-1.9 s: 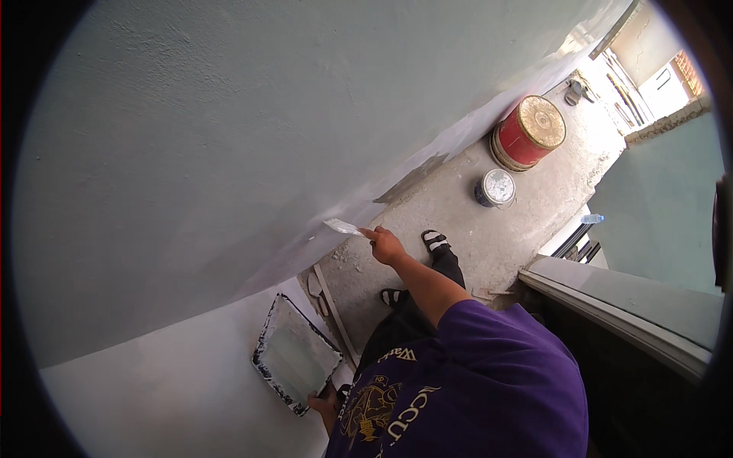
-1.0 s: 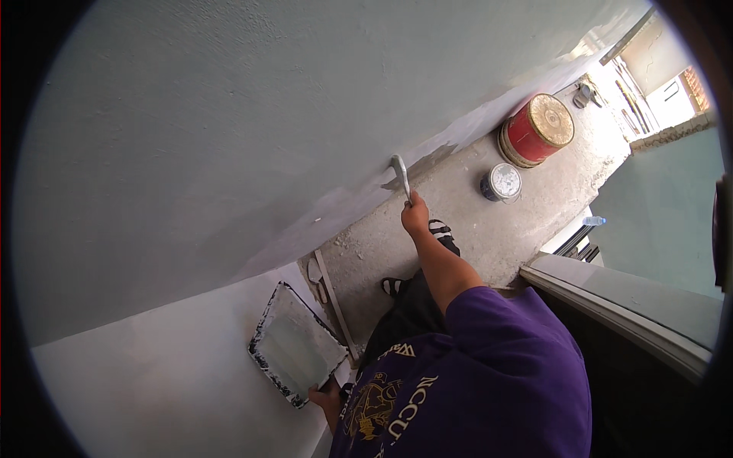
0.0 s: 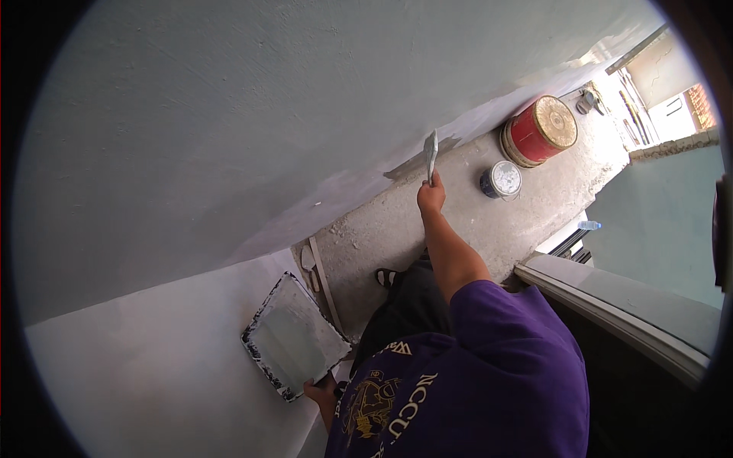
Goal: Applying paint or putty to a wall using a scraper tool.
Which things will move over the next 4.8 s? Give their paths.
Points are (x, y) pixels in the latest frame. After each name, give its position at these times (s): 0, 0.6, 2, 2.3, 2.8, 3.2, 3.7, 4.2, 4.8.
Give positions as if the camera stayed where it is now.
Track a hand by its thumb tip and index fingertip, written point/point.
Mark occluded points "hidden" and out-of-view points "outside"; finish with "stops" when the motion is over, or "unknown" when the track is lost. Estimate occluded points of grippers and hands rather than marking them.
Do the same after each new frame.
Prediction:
wide paint brush: (431, 153) (448, 153) (343, 186) (349, 197) (356, 212) (335, 200) (347, 202) (344, 204) (341, 206)
paint tray: (295, 337) (295, 337) (305, 337) (304, 334) (310, 337) (312, 340) (311, 340) hidden hidden
right hand: (417, 186)/(422, 171) (433, 178)/(435, 173) (352, 205)/(351, 209) (354, 216)/(351, 218) (358, 223)/(357, 231) (343, 219)/(344, 229) (352, 215)/(354, 225) (349, 223)/(352, 232) (345, 221)/(347, 229)

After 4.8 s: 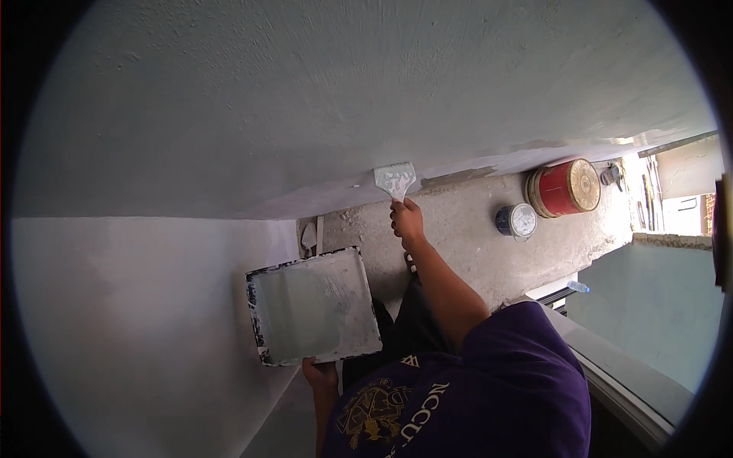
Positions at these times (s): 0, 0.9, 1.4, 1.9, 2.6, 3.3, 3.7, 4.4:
wide paint brush: (396, 183) (372, 185) (376, 191) (373, 191) (365, 194) (366, 215) (347, 237) (321, 314)
right hand: (395, 198)/(394, 206) (375, 201)/(373, 212) (374, 205)/(373, 217) (373, 206)/(372, 218) (367, 213)/(366, 227) (361, 225)/(363, 237) (361, 266)/(365, 269) (351, 323)/(339, 310)

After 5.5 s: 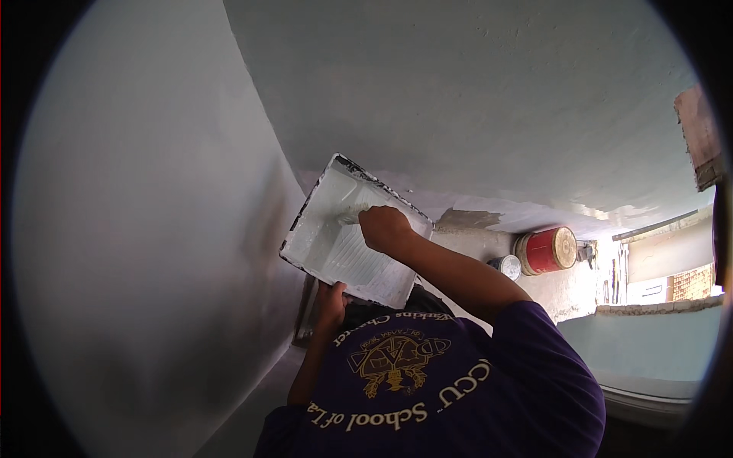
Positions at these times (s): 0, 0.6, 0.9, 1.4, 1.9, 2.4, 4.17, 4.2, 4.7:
wide paint brush: (352, 216) (345, 225) (339, 257) (346, 252) (391, 203) (435, 200) (396, 182) (396, 179) (406, 172)
paint tray: (356, 234) (356, 235) (357, 234) (356, 235) (356, 237) (350, 242) (333, 268) stops
left hand: (344, 283)/(337, 267) (345, 283)/(336, 267) (346, 283)/(338, 268) (346, 281)/(337, 265) (347, 283)/(343, 267) (344, 289)/(342, 280) (340, 312)/(329, 303) stops
right hand: (373, 230)/(373, 228) (369, 237)/(369, 235) (370, 260)/(369, 257) (376, 258)/(374, 253) (421, 225)/(414, 224) (437, 218)/(433, 220) (396, 194)/(393, 200) (395, 193)/(391, 198) (401, 184)/(397, 187)

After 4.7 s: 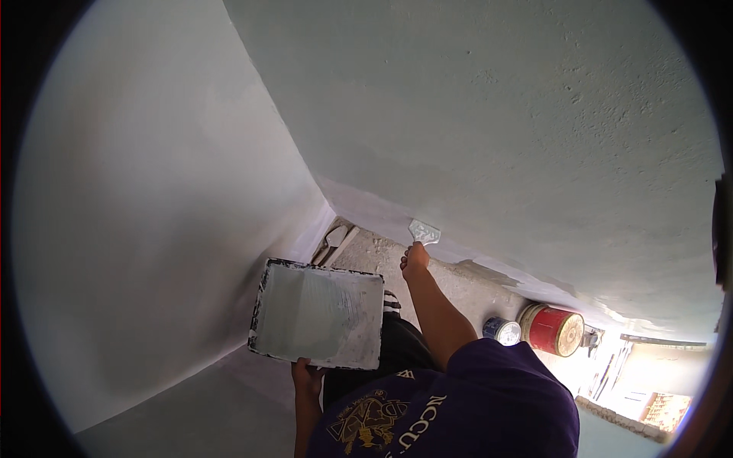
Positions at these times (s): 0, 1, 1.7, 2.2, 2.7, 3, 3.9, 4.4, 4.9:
wide paint brush: (423, 235) (401, 223) (416, 239) (383, 220) (425, 233) (432, 237) (365, 197) (360, 205) (304, 189)
right hand: (413, 247)/(408, 249) (390, 233)/(389, 237) (407, 259)/(407, 264) (374, 231)/(374, 237) (422, 251)/(425, 258) (413, 246)/(410, 252) (339, 209)/(340, 214) (346, 222)/(350, 227) (303, 207)/(309, 209)

